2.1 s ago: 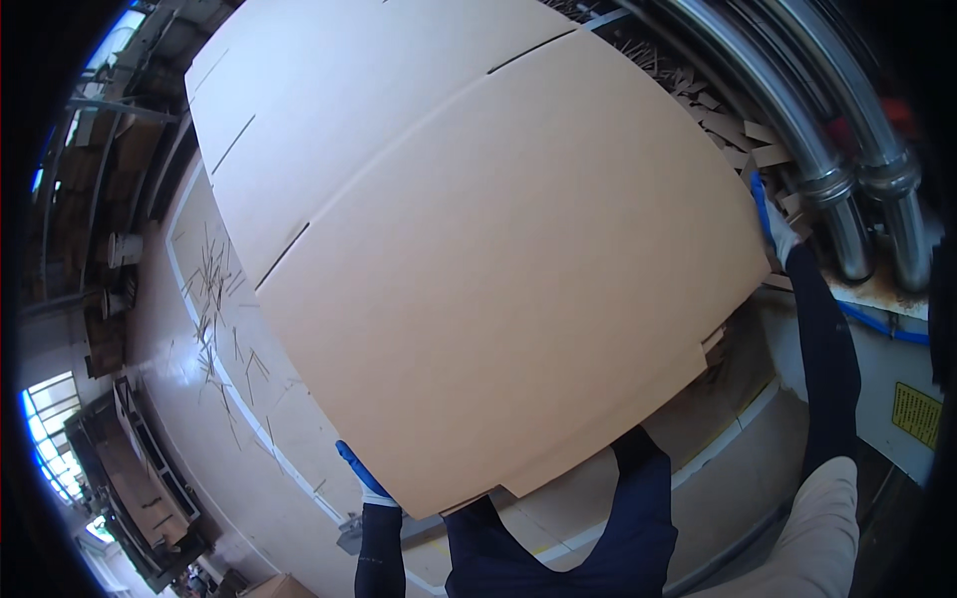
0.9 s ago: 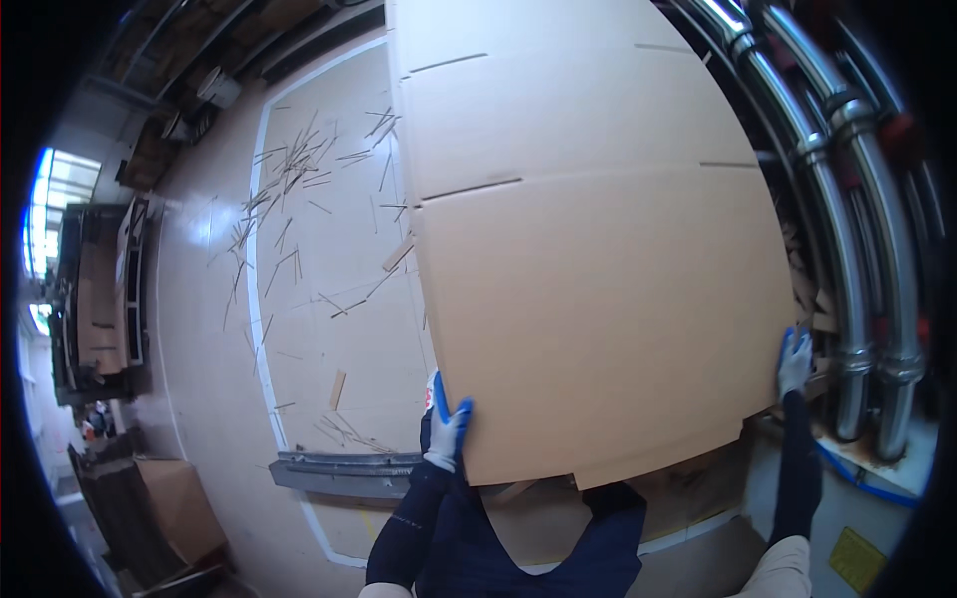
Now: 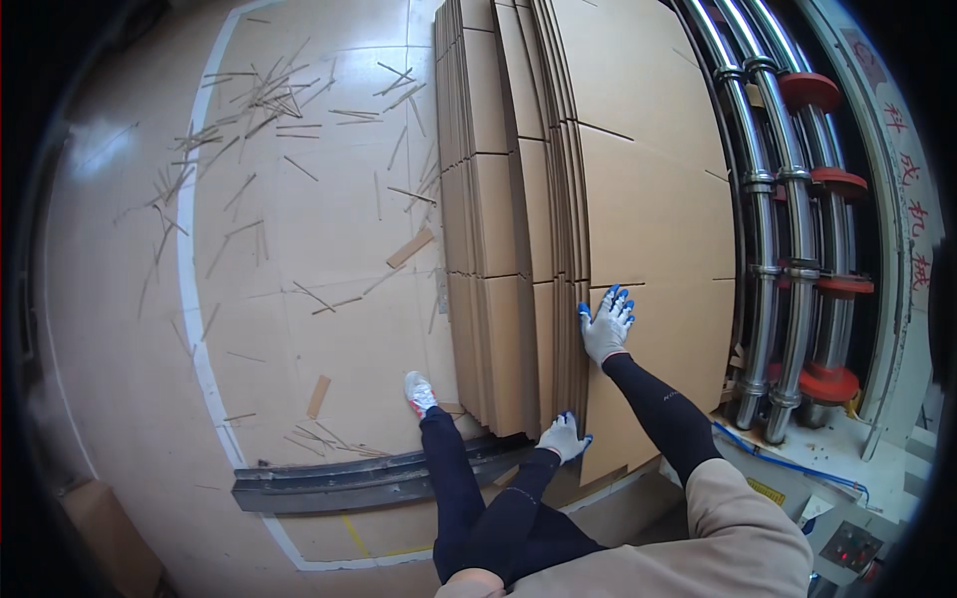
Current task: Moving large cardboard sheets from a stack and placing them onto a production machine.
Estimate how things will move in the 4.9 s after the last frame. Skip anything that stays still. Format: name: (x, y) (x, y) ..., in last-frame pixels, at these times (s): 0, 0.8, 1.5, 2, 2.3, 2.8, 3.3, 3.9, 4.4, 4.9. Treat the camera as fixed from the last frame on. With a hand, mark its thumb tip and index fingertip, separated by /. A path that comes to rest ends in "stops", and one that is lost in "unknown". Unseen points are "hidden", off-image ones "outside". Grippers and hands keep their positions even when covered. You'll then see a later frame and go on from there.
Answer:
large slotted brown cardboard sheets: (650, 202) (633, 39) stops
left hand: (586, 433)/(563, 408) (232, 438)/(243, 447) (242, 160)/(240, 180) outside outside outside outside outside outside outside
right hand: (583, 308)/(619, 287) (544, 290)/(544, 299) (548, 107)/(541, 124) (473, 57)/(462, 67) (468, 3)/(465, 5) outside outside outside outside outside

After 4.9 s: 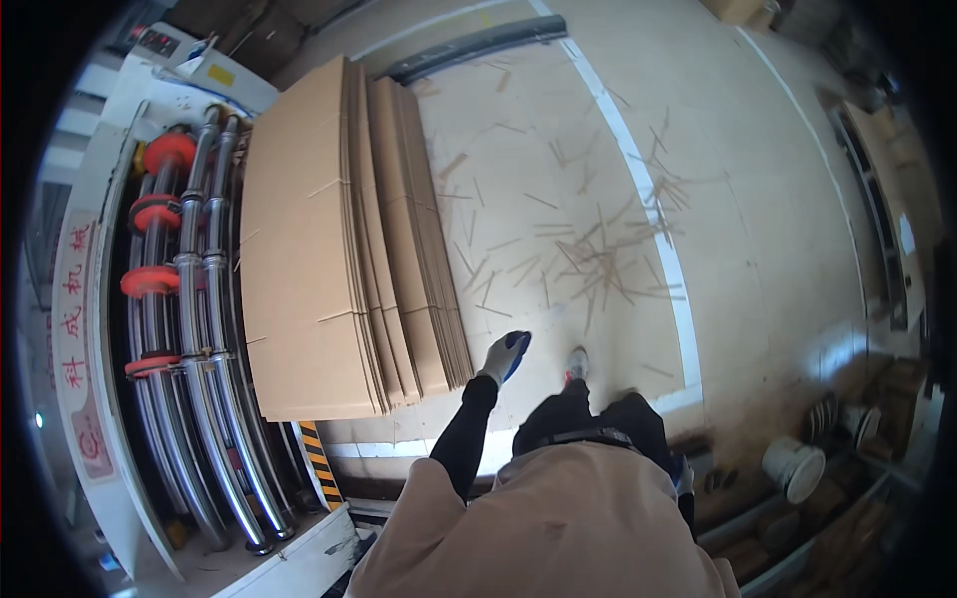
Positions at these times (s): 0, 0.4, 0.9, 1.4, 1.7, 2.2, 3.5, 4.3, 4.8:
left hand: (525, 340)/(526, 339) (497, 373)/(499, 389) (484, 272)/(490, 288) (519, 188)/(519, 206) (510, 66)/(507, 82) (555, 36)/(556, 51) outside outside outside
right hand: (682, 453)/(674, 454) (698, 353)/(692, 361) (598, 148)/(604, 155) (618, 94)/(618, 103) (714, 97)/(715, 120) (688, 49)/(684, 63) outside outside outside

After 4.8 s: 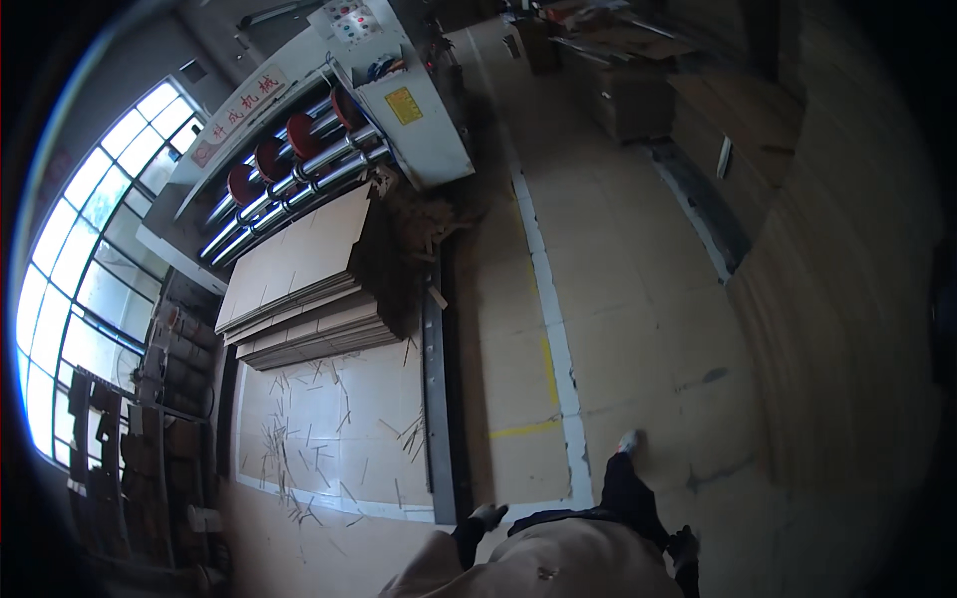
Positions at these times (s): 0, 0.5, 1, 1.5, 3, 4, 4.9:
left hand: (511, 505)/(503, 517) (551, 417)/(552, 431) (540, 290)/(540, 301) (521, 210)/(522, 217) (501, 109)/(502, 112) (486, 80)/(487, 84) (474, 72)/(476, 77)
right hand: (684, 528)/(678, 533) (665, 315)/(664, 322) (697, 281)/(695, 285) (645, 220)/(645, 226) (572, 97)/(574, 97) (542, 69)/(542, 72) (512, 54)/(512, 55)

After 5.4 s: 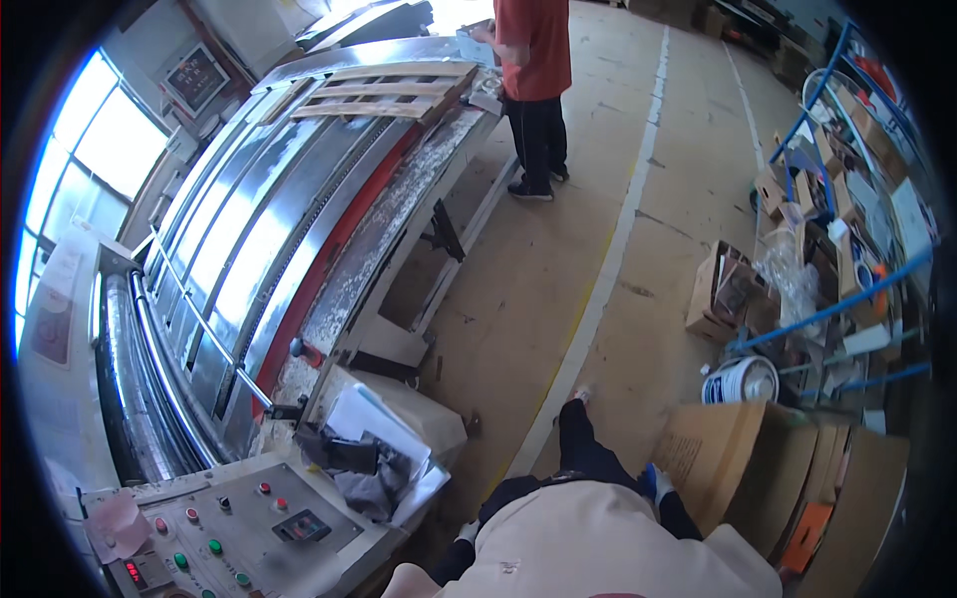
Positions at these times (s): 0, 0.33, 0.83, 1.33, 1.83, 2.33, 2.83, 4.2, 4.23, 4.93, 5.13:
left hand: (484, 514)/(480, 518) (509, 428)/(507, 436) (542, 296)/(542, 312) (578, 135)/(576, 145) (581, 143)/(583, 153) (578, 106)/(581, 112) (567, 83)/(572, 86) (584, 71)/(589, 78) (583, 70)/(588, 77) (586, 72)/(592, 78) (590, 73)/(596, 79)
right hand: (649, 461)/(647, 467) (660, 296)/(654, 304) (700, 287)/(695, 291) (694, 225)/(691, 230) (679, 132)/(680, 137) (644, 83)/(646, 87) (602, 55)/(603, 58) (566, 36)/(571, 41) (568, 37)/(572, 42) (573, 42)/(578, 48) (573, 42)/(578, 48)

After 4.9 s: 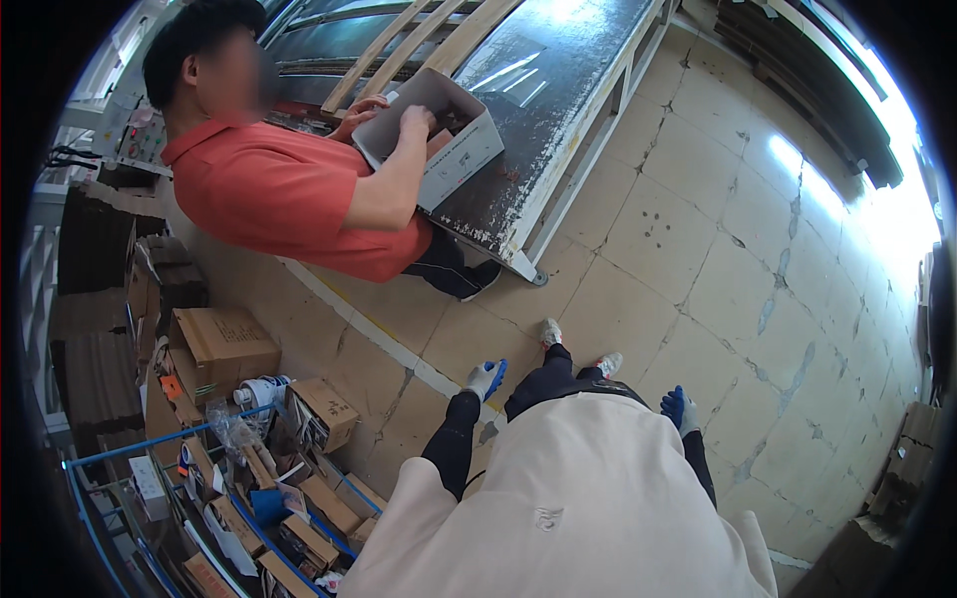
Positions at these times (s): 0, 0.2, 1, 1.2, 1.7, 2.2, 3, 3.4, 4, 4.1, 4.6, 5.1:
left hand: (504, 362)/(501, 370) (504, 370)/(501, 378) (504, 371)/(503, 382) (505, 371)/(504, 383) (508, 370)/(507, 381) (509, 371)/(508, 383) (511, 375)/(508, 383) (510, 373)/(510, 384) (514, 368)/(512, 377) (515, 366)/(513, 376) (518, 362)/(516, 372) (531, 313)/(529, 326)
right hand: (680, 387)/(669, 394) (678, 388)/(668, 394) (677, 388)/(665, 394) (676, 386)/(665, 393) (676, 380)/(673, 396) (677, 382)/(667, 389) (677, 379)/(675, 394) (678, 381)/(666, 388) (676, 380)/(665, 386) (676, 379)/(665, 386) (681, 379)/(670, 386) (704, 325)/(693, 333)

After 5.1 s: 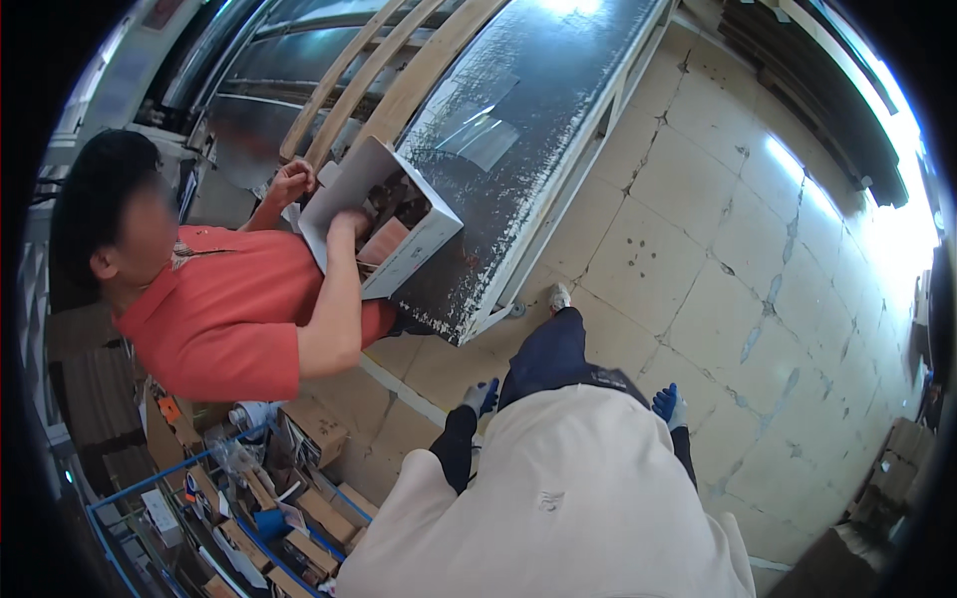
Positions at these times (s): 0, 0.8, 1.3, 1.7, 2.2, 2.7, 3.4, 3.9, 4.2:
left hand: (495, 377)/(494, 387) (515, 324)/(526, 329) (562, 294)/(571, 300) (592, 312)/(601, 314) (626, 344)/(633, 341) (571, 301)/(578, 303) (595, 292)/(602, 295) (591, 282)/(597, 285) (596, 288)/(604, 292)
right hand: (674, 382)/(662, 386) (590, 59)/(583, 63) (564, 57)/(561, 68) (564, 58)/(562, 65) (564, 59)/(567, 65) (563, 65)/(567, 69) stops

